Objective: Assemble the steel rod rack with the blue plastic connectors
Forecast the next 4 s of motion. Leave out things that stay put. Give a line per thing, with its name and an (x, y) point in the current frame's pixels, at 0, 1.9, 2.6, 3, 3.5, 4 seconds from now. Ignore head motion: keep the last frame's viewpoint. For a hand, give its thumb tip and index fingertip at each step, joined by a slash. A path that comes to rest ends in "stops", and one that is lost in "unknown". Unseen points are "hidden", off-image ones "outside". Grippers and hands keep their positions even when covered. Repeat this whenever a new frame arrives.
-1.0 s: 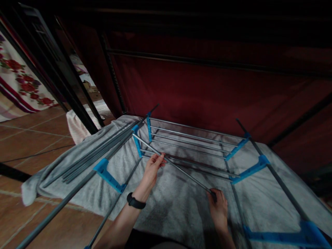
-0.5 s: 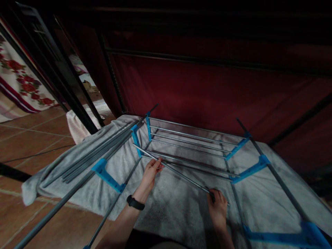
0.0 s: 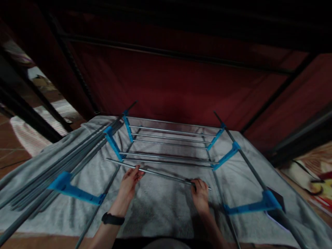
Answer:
steel rod: (162, 175) (163, 174) (164, 171) (166, 167) (168, 164) (165, 158)
left hand: (141, 167)/(139, 168) (139, 177)/(138, 177) (138, 176)/(139, 175) unknown
right hand: (194, 186)/(191, 183) (212, 178)/(218, 174) (210, 169)/(210, 171) (213, 160)/(213, 164) (214, 158)/(214, 162) (215, 157)/(215, 160)

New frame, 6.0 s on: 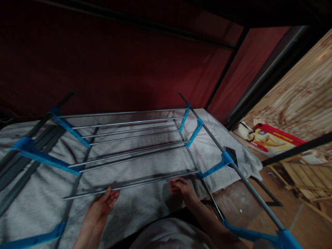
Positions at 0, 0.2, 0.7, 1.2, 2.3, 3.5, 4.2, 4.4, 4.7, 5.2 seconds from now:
steel rod: (141, 183) (140, 185) (140, 189) (141, 191) (143, 200) (141, 203) (141, 203) stops
left hand: (113, 192)/(111, 189) (112, 194)/(111, 192) (114, 197)/(109, 197) (115, 198)/(110, 200) (117, 206)/(119, 212) (68, 241)/(65, 229) (66, 239)/(65, 228) (67, 240)/(67, 225) stops
right hand: (173, 182)/(173, 182) (174, 185)/(174, 185) (178, 187)/(172, 180) (178, 186)/(172, 183) (161, 200)/(154, 195) (143, 207)/(138, 202) (142, 208)/(139, 204) stops

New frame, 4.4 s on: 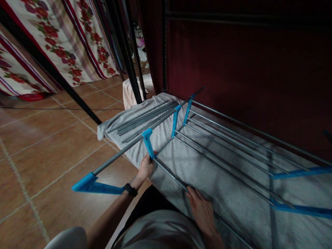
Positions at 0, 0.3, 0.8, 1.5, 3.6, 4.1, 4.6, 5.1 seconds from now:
right hand: (189, 195)/(186, 189) (189, 195)/(186, 189) (190, 195)/(186, 189) (190, 193)/(186, 188) (212, 215)/(206, 209) (210, 213)/(209, 207) (213, 215)/(209, 209) (216, 217)/(211, 211)

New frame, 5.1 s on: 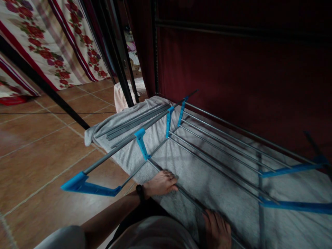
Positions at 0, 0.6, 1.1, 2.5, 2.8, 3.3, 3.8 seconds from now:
left hand: (179, 191)/(173, 186) (179, 190)/(174, 185) (179, 194)/(173, 185) (178, 192)/(174, 183) (179, 191)/(174, 184) (179, 191)/(174, 184) (176, 188)/(176, 180)
right hand: (209, 220)/(204, 214) (208, 220)/(204, 214) (215, 227)/(210, 220) (209, 222)/(211, 216) (210, 220)/(211, 215) (211, 220)/(210, 215) (212, 219)/(210, 213)

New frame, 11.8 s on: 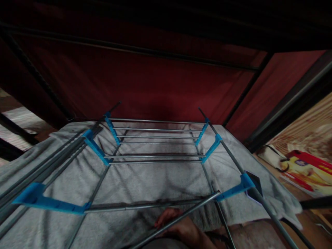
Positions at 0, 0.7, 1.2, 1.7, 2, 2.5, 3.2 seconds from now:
steel rod: (161, 230) (158, 210) (156, 193) (164, 184) (160, 179) stops
right hand: (162, 237)/(160, 226) (175, 203)/(173, 199) (186, 186)/(184, 186) (186, 184)/(183, 183) (189, 177)/(189, 177) (191, 178)/(190, 178) (192, 178)/(192, 177)

